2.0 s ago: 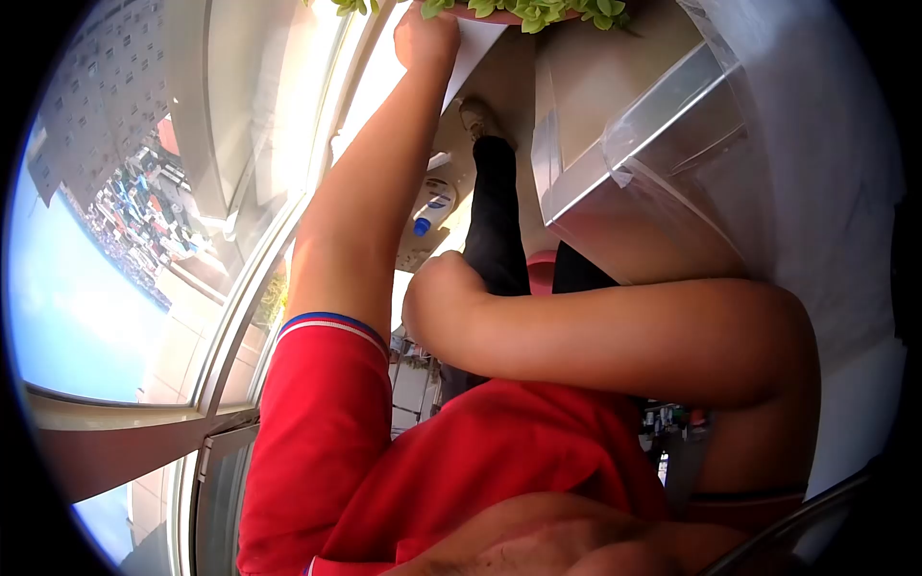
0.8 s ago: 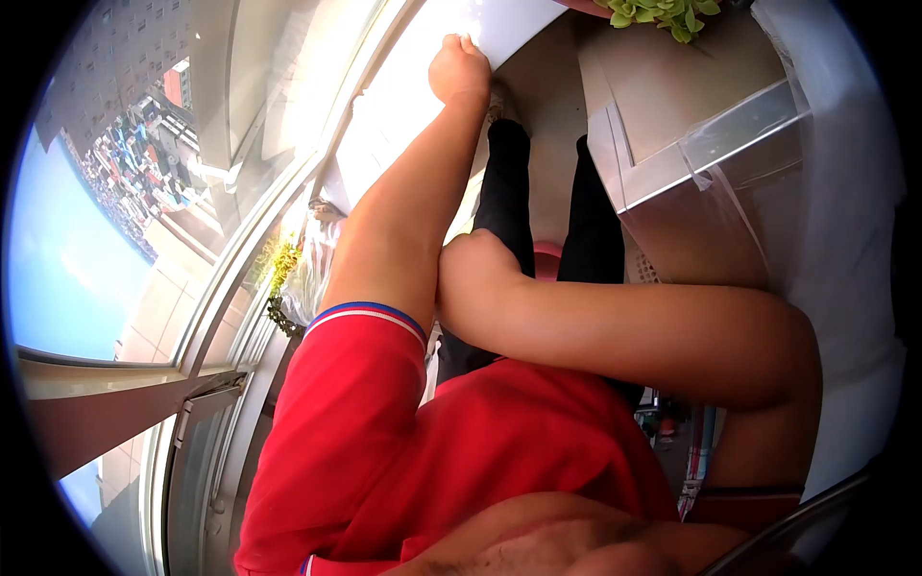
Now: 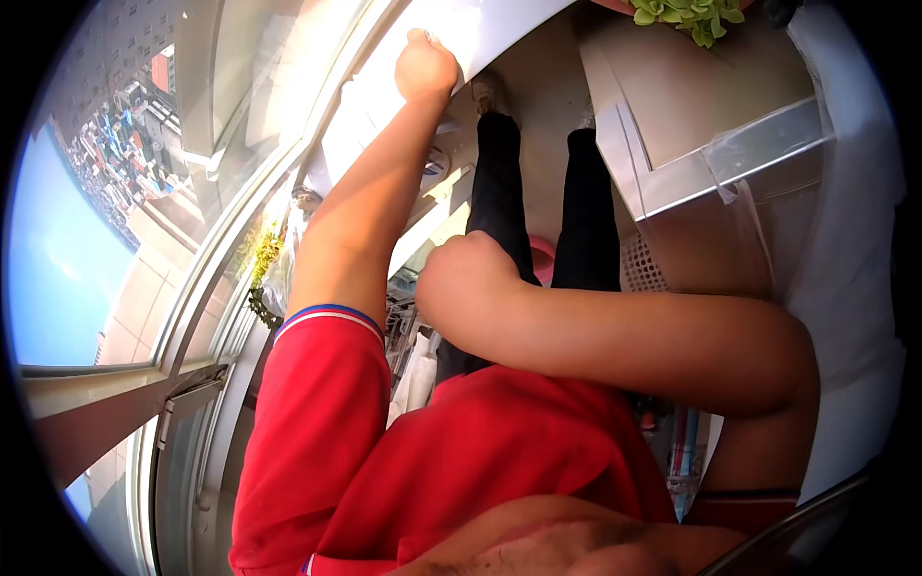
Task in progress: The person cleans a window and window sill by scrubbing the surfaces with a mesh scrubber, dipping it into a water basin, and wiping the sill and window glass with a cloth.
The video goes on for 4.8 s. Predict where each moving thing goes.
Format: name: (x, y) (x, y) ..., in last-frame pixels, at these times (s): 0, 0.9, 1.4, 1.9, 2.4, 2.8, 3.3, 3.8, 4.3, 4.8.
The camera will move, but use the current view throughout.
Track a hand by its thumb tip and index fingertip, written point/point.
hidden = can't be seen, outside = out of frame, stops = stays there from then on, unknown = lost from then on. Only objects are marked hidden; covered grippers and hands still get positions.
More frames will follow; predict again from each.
silver-grey mesh cleaning cloth: (429, 35) (363, 40) (387, 7) outside outside outside outside outside outside (457, 6)
left hand: (434, 40)/(422, 43) (373, 33)/(361, 38) outside outside outside/(383, 11) outside outside outside outside outside/(423, 1)
right hand: (463, 307)/(461, 305) (463, 294)/(457, 292) (451, 299)/(450, 300) (446, 293)/(449, 295) (455, 301)/(455, 297) stops

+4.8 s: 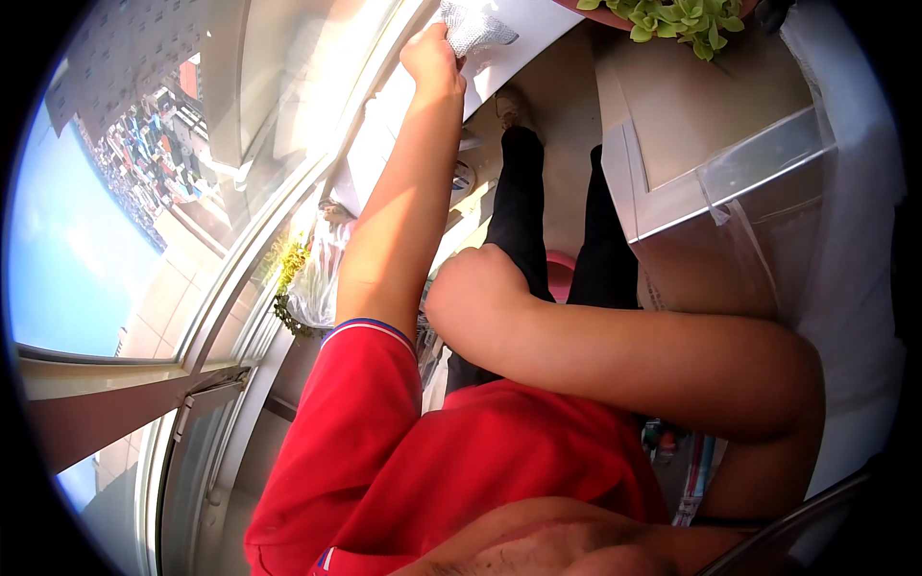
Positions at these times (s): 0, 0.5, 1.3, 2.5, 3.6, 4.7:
silver-grey mesh cleaning cloth: (473, 26) (436, 14) hidden (465, 17) hidden (336, 137)
left hand: (438, 21)/(440, 22) (414, 7)/(398, 13) outside outside unknown

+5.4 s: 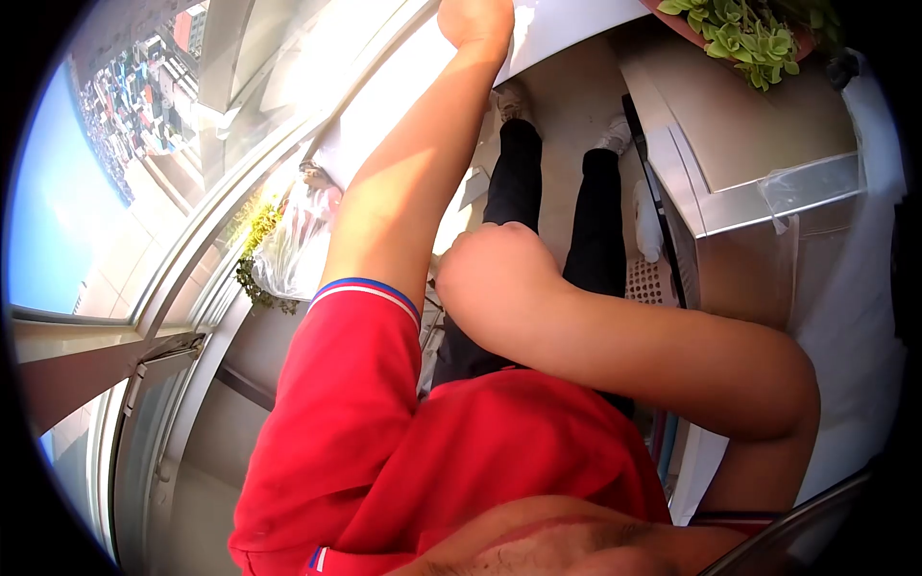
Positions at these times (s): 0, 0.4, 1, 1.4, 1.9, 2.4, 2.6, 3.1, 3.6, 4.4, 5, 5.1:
silver-grey mesh cleaning cloth: hidden hidden (343, 93) (407, 41) (331, 105) (402, 65) (439, 49) (553, 16) outside outside (365, 120) (393, 112)
left hand: outside (468, 14)/(463, 5) (357, 110)/(340, 90) (416, 50)/(402, 42) (343, 113)/(335, 110) outside (467, 4)/outside (550, 46)/(535, 7) outside outside (309, 90)/(353, 80) (360, 83)/(396, 89)
right hand: (483, 300)/(480, 294) (488, 283)/(486, 277) (468, 259)/(472, 245) (483, 272)/(483, 268) (478, 266)/(477, 260) (483, 269)/(478, 255) (489, 281)/(486, 270) (498, 299)/(481, 289) (497, 300)/(490, 295) (491, 303)/(483, 295) (370, 120)/(408, 76) (380, 126)/(387, 91)

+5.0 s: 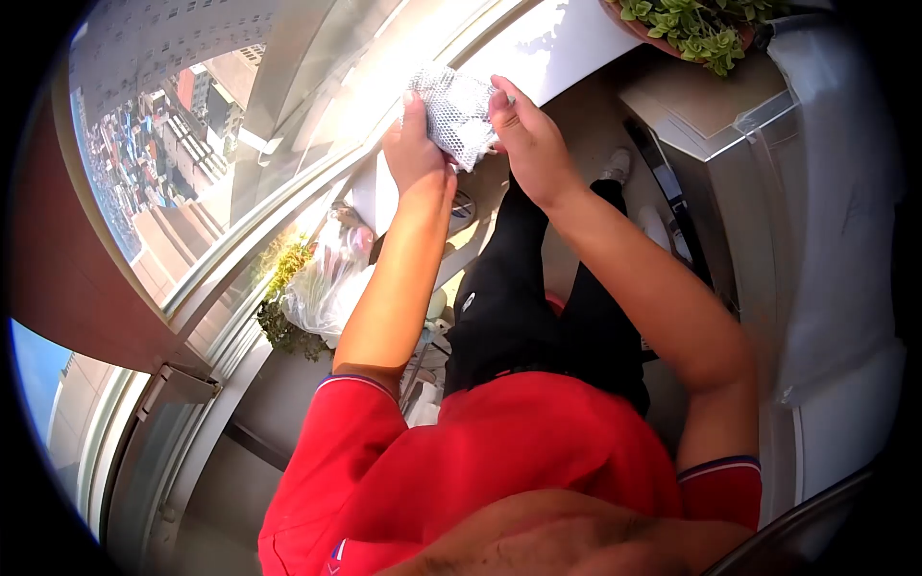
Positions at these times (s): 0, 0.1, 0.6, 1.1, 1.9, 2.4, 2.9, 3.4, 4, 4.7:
silver-grey mesh cleaning cloth: (455, 115) (471, 114) (510, 85) outside outside outside outside outside outside outside
left hand: (406, 91)/(435, 91) (441, 94)/(464, 104) (503, 86)/(512, 104) (521, 101)/(496, 73) (505, 98)/(487, 64) (510, 97)/(487, 65) (511, 96)/(487, 63) (504, 102)/(486, 66) (516, 94)/(485, 64) (516, 97)/(490, 64)
right hand: (484, 98)/(490, 84) (479, 112)/(469, 97) (504, 81)/(506, 76) outside outside outside outside outside outside outside

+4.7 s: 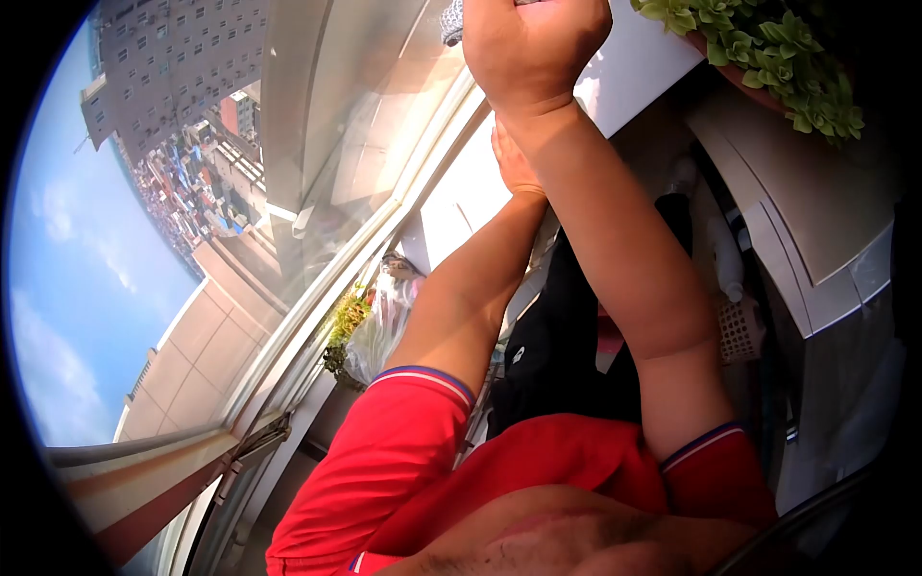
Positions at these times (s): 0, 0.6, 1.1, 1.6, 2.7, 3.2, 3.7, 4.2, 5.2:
silver-grey mesh cleaning cloth: (455, 20) (465, 17) (475, 12) (472, 20) (484, 21) (476, 22) (478, 26) (487, 28) (490, 21)

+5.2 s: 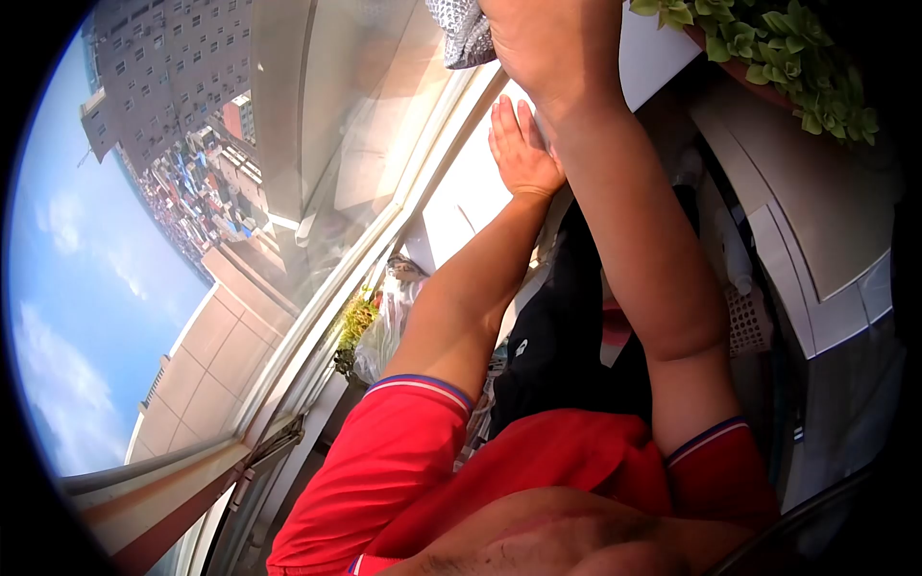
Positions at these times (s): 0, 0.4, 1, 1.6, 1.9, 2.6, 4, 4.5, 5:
silver-grey mesh cleaning cloth: (462, 30) (464, 30) (444, 29) (446, 50) (489, 45) (332, 8) (191, 346) (212, 385) (226, 408)
left hand: (555, 143)/(519, 100) (556, 142)/(520, 101) (554, 139)/(521, 101) (560, 139)/(527, 102) (558, 141)/(525, 110) (550, 142)/(518, 105) (550, 149)/(519, 112) (551, 146)/(517, 109) (542, 151)/(513, 125)
right hand: outside outside outside (410, 34)/(424, 18) (432, 34)/(446, 16) (331, 102)/(345, 55) (188, 329)/(130, 288) unknown

